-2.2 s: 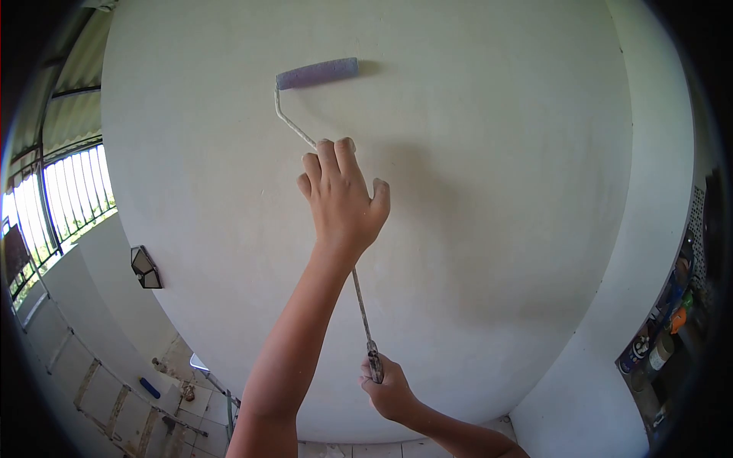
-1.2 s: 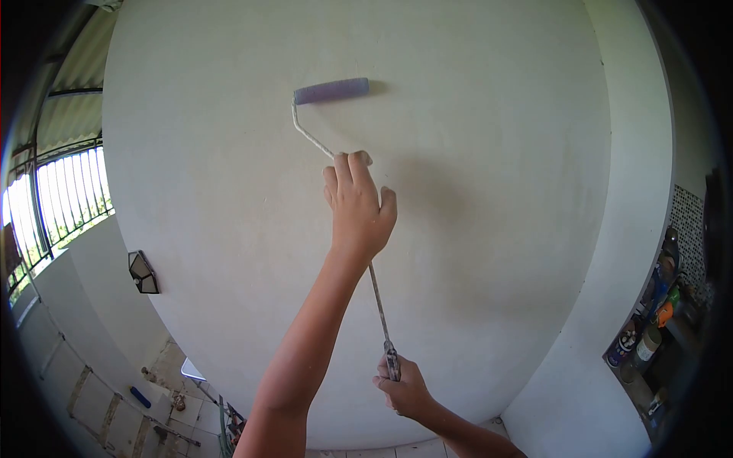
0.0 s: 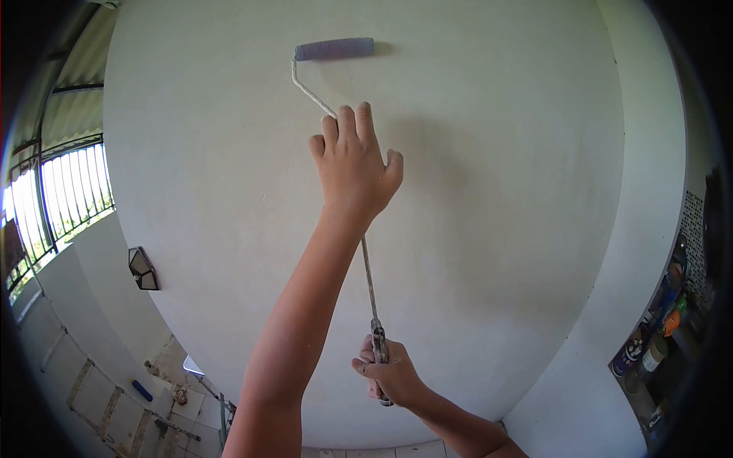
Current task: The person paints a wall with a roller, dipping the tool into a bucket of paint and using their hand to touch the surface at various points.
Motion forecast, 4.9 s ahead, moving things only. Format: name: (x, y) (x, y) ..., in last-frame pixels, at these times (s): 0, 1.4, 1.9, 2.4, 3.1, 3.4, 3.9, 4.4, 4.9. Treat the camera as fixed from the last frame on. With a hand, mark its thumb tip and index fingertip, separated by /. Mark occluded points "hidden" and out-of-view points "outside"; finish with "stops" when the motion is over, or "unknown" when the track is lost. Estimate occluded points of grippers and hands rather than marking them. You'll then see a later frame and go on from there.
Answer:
long-handled purple paint roller: (333, 114) (292, 101) (285, 93) (290, 88) (293, 46) (313, 106) (353, 296) (400, 388) (350, 199)
left hand: (386, 160)/(365, 117) (321, 147)/(325, 105) (307, 130)/(316, 91) (309, 122)/(318, 83) (313, 90)/(320, 53) (331, 149)/(340, 113) (377, 330)/(384, 309) (392, 445)/(385, 428) (293, 396)/(287, 376)
right hand: (353, 367)/(373, 368) (323, 344)/(348, 344) (310, 333)/(333, 331) (320, 316)/(339, 311) (330, 300)/(345, 282) (350, 341)/(360, 330) (383, 438)/(385, 442) outside (387, 401)/(392, 408)

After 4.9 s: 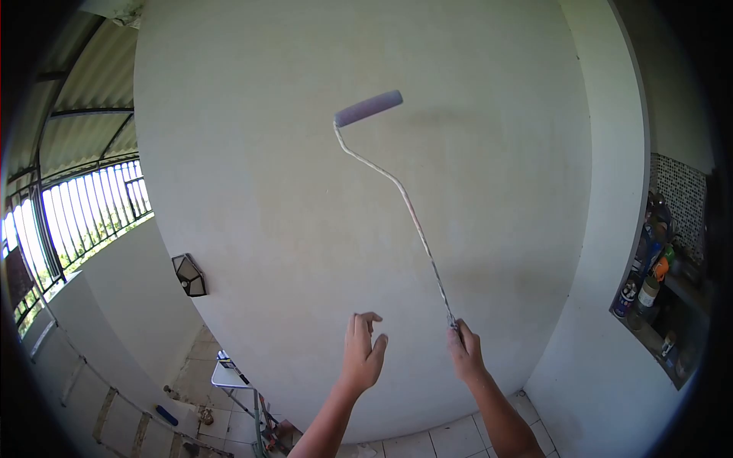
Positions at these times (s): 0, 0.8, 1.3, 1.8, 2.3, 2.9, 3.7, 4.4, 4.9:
long-handled purple paint roller: (400, 185) (393, 190) (382, 177) (386, 191) (379, 184) (372, 164) (387, 167) (409, 292) (422, 378)
left hand: (382, 339)/(376, 322) (455, 220)/(447, 180) (448, 204)/(430, 157) (453, 219)/(440, 173) (444, 214)/(435, 169) (442, 198)/(430, 152) (451, 197)/(445, 155) (455, 325)/(458, 292) (458, 403)/(459, 380)
right hand: (449, 331)/(451, 339) (445, 300)/(454, 319) (432, 288)/(441, 309) (433, 300)/(441, 323) (424, 297)/(434, 320) (423, 280)/(433, 305) (430, 282)/(440, 305) (429, 392)/(430, 407) outside

